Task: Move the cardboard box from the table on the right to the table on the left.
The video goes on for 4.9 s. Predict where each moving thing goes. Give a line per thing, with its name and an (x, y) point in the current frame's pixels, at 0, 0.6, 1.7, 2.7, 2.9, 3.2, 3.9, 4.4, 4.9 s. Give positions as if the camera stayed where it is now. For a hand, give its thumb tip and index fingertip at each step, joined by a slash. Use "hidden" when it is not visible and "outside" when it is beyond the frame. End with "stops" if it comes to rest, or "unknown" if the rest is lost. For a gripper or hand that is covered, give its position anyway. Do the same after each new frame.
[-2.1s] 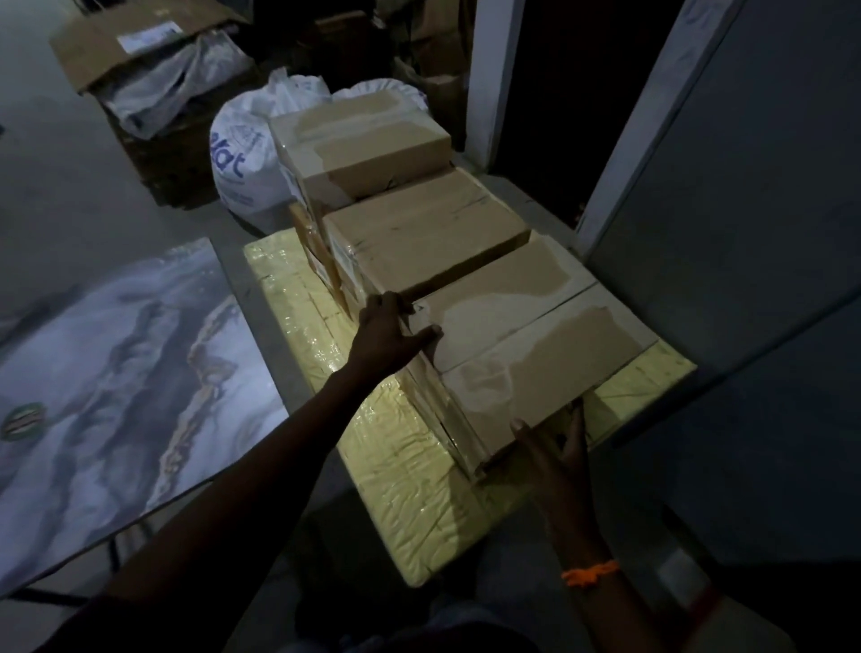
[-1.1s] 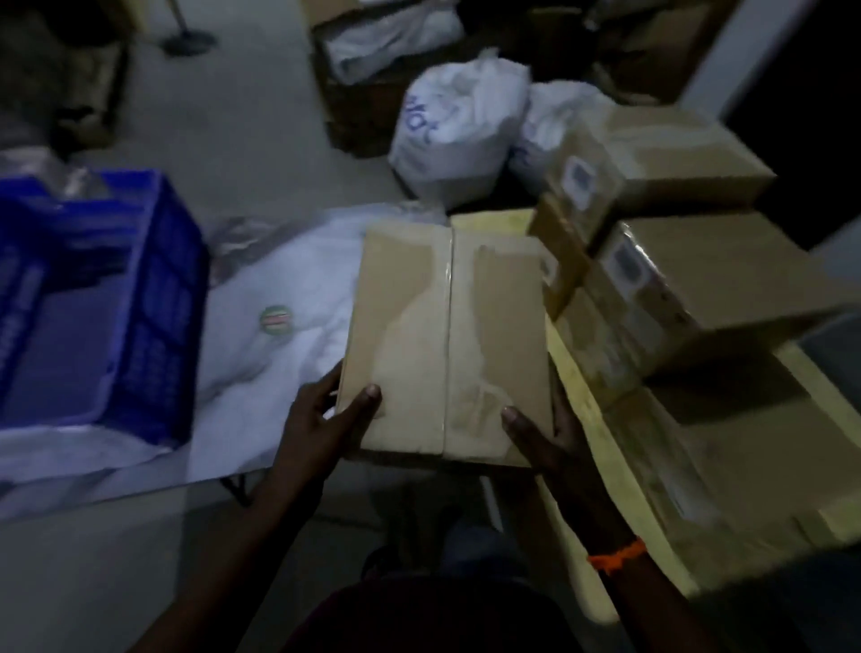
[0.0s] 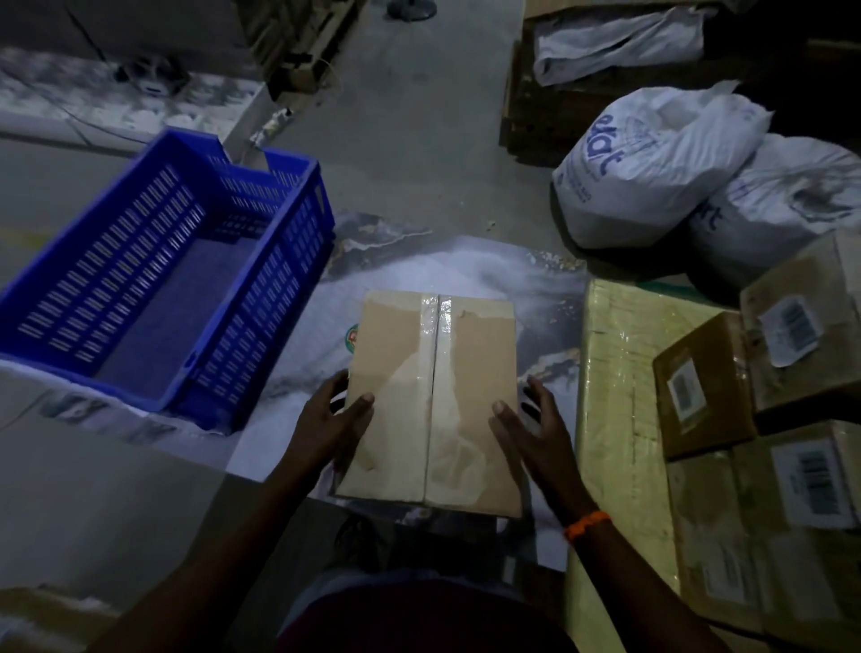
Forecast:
taped brown PICO cardboard box: (430, 401) (433, 315) (423, 339) (411, 369) (414, 380) (417, 380) (420, 354) (427, 307) (443, 331)
left hand: (373, 395)/(360, 373) (344, 257)/(355, 259) (327, 302)/(322, 292) (317, 400)/(322, 388) (333, 428)/(334, 413) (331, 392)/(331, 379) (362, 281)/(354, 261) (323, 295)/(327, 281) (364, 341)/(369, 282)
right hand: (495, 406)/(526, 374) (523, 283)/(534, 270) (531, 330)/(513, 327) (506, 440)/(502, 411) (489, 433)/(500, 415) (498, 412)/(511, 395) (482, 287)/(499, 275) (526, 341)/(538, 314) (525, 368)/(530, 349)

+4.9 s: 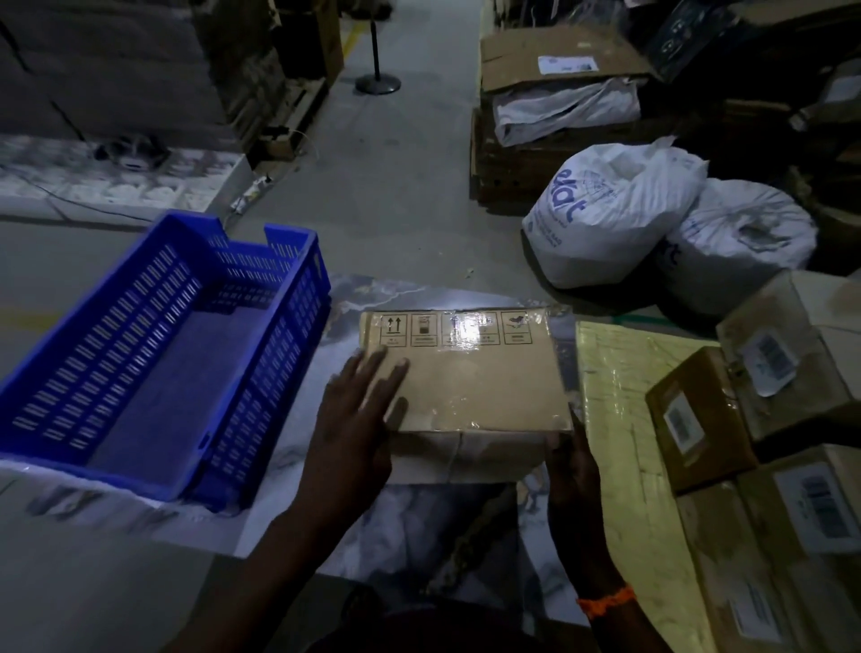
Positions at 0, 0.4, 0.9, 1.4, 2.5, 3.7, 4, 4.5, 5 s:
taped brown PICO cardboard box: (464, 393) (365, 381) (373, 377) (426, 417) (423, 390) (424, 375) (434, 413) stops
left hand: (388, 409)/(392, 354) (344, 405)/(332, 351) (347, 376)/(309, 342) (326, 455)/(312, 410) (310, 374)/(316, 383) (308, 379)/(315, 386) (328, 450)/(318, 442) (421, 421)/(413, 381) (418, 420)/(411, 385)
right hand: (546, 423)/(546, 403) (442, 420)/(432, 378) (491, 411)/(484, 406) (529, 420)/(526, 405) (529, 371)/(522, 376) (541, 381)/(532, 386) (549, 442)/(548, 441) (432, 426)/(445, 376) (430, 423)/(441, 377)

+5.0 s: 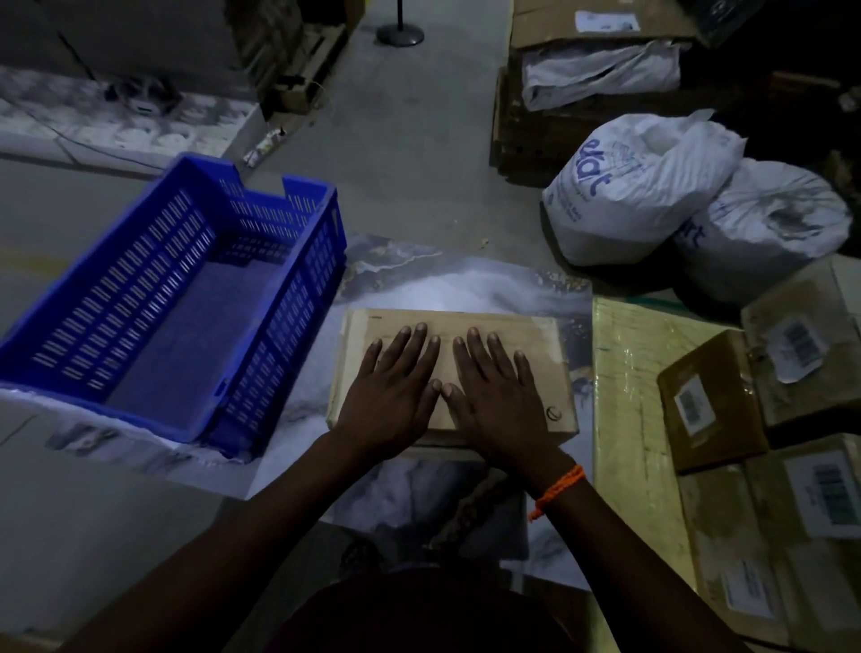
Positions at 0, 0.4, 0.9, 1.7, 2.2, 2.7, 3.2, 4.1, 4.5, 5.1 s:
taped brown PICO cardboard box: (453, 377) (453, 377) (453, 377) (451, 360) (449, 392) (451, 393) (451, 393) (452, 395) (463, 365) (463, 381)
left hand: (435, 382)/(429, 347) (409, 431)/(400, 379) (412, 421)/(401, 374) (353, 347)/(348, 347) (363, 431)/(345, 409) (443, 389)/(430, 348) (426, 457)/(417, 416) (388, 357)/(373, 341) (373, 293)/(358, 294) (389, 382)/(363, 337)
right hand: (448, 385)/(460, 341) (496, 423)/(513, 375) (498, 419)/(503, 379) (556, 362)/(557, 368) (534, 433)/(562, 413) (458, 385)/(481, 345) (459, 454)/(477, 410) (519, 351)/(532, 354) (568, 308)/(568, 316) (528, 386)/(563, 349)

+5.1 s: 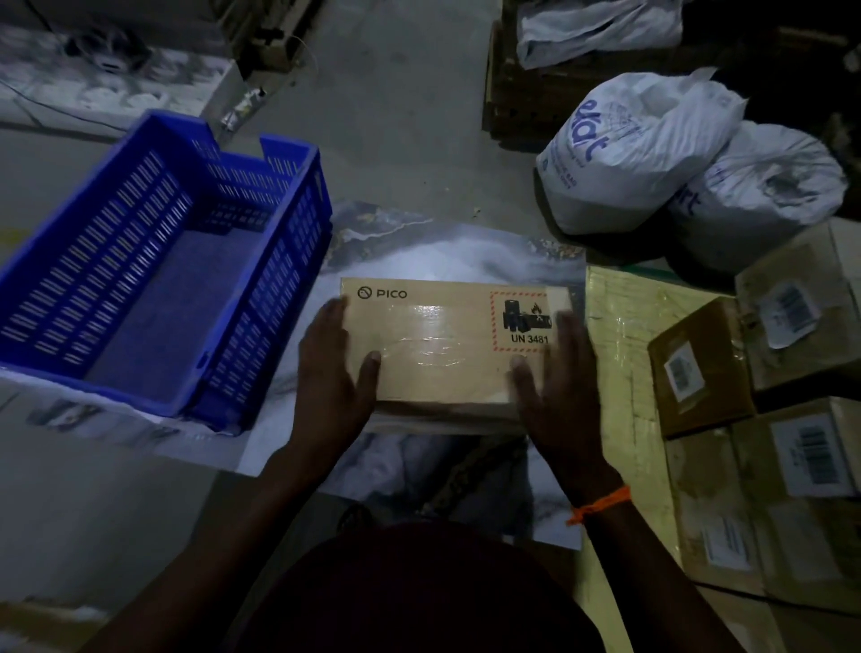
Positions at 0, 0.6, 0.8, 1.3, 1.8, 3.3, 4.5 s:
taped brown PICO cardboard box: (453, 350) (456, 350) (456, 350) (456, 350) (460, 345) (440, 361) (446, 372)
left hand: (377, 353)/(349, 306) (434, 357)/(425, 321) (428, 382)/(419, 336) (421, 408)/(410, 357) (381, 312)/(352, 271) (421, 396)/(415, 355) (398, 318)/(380, 310)
right hand: (520, 355)/(556, 317) (450, 357)/(472, 311) (472, 377)/(494, 329) (497, 399)/(508, 351) (546, 305)/(540, 312) (456, 394)/(475, 351) (538, 339)/(526, 343)

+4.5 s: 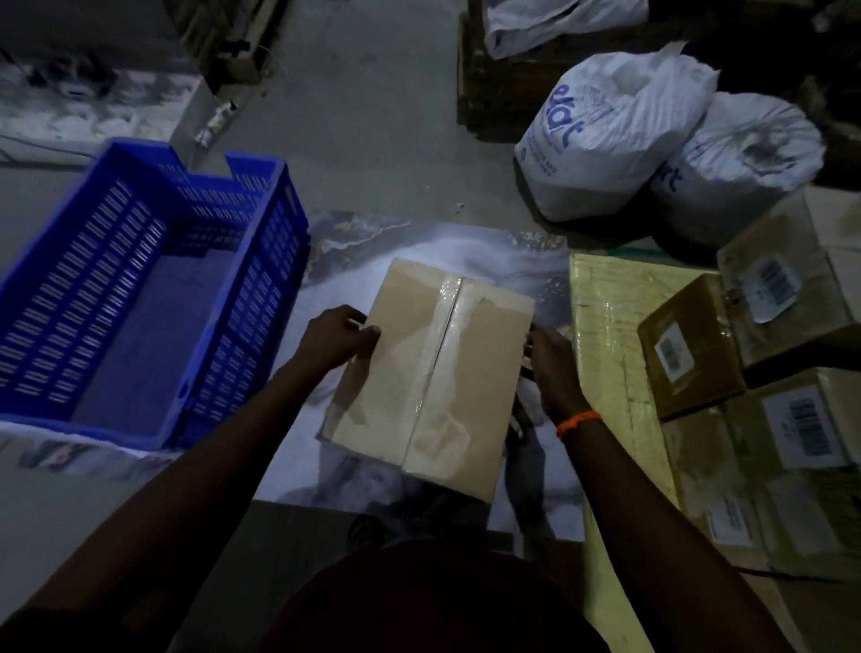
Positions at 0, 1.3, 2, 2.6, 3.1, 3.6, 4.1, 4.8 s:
taped brown PICO cardboard box: (433, 377) (414, 305) (414, 305) (422, 305) (416, 308) (418, 361) (428, 374) (435, 348)
left hand: (379, 327)/(361, 320) (389, 293)/(390, 256) (384, 343)/(382, 299) (354, 256)/(352, 254) (328, 266)/(325, 266) (348, 418)/(342, 398) (353, 335)/(337, 320) (358, 280)/(336, 255)
right hand: (523, 336)/(511, 340) (442, 286)/(454, 245) (439, 347)/(452, 294) (486, 239)/(485, 253) (517, 252)/(506, 276) (492, 384)/(493, 386) (477, 313)/(484, 321) (499, 278)/(512, 260)

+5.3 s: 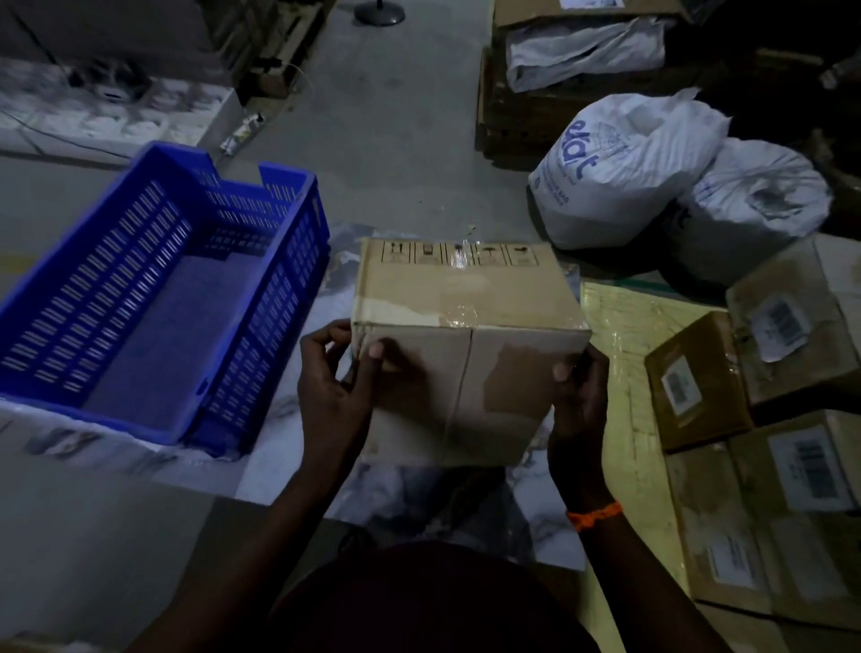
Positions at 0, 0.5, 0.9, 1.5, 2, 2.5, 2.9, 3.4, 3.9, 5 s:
taped brown PICO cardboard box: (464, 347) (458, 339) (456, 339) (456, 339) (456, 339) (456, 339) (460, 359) (433, 371) (403, 298) (375, 261)
left hand: (378, 344)/(355, 335) (373, 358)/(348, 325) (446, 305)/(438, 267) (440, 326)/(437, 281) (415, 390)/(420, 344) (365, 411)/(353, 370) (379, 367)/(355, 325) (379, 386)/(359, 346) (346, 334)/(339, 323) (470, 403)/(472, 378)
right hand: (551, 360)/(568, 337) (571, 356)/(568, 346) (461, 302)/(477, 268) (461, 326)/(477, 281) (474, 393)/(489, 339) (494, 446)/(528, 386) (506, 394)/(537, 339) (471, 428)/(495, 374) (439, 371)/(464, 327) (535, 451)/(569, 429)

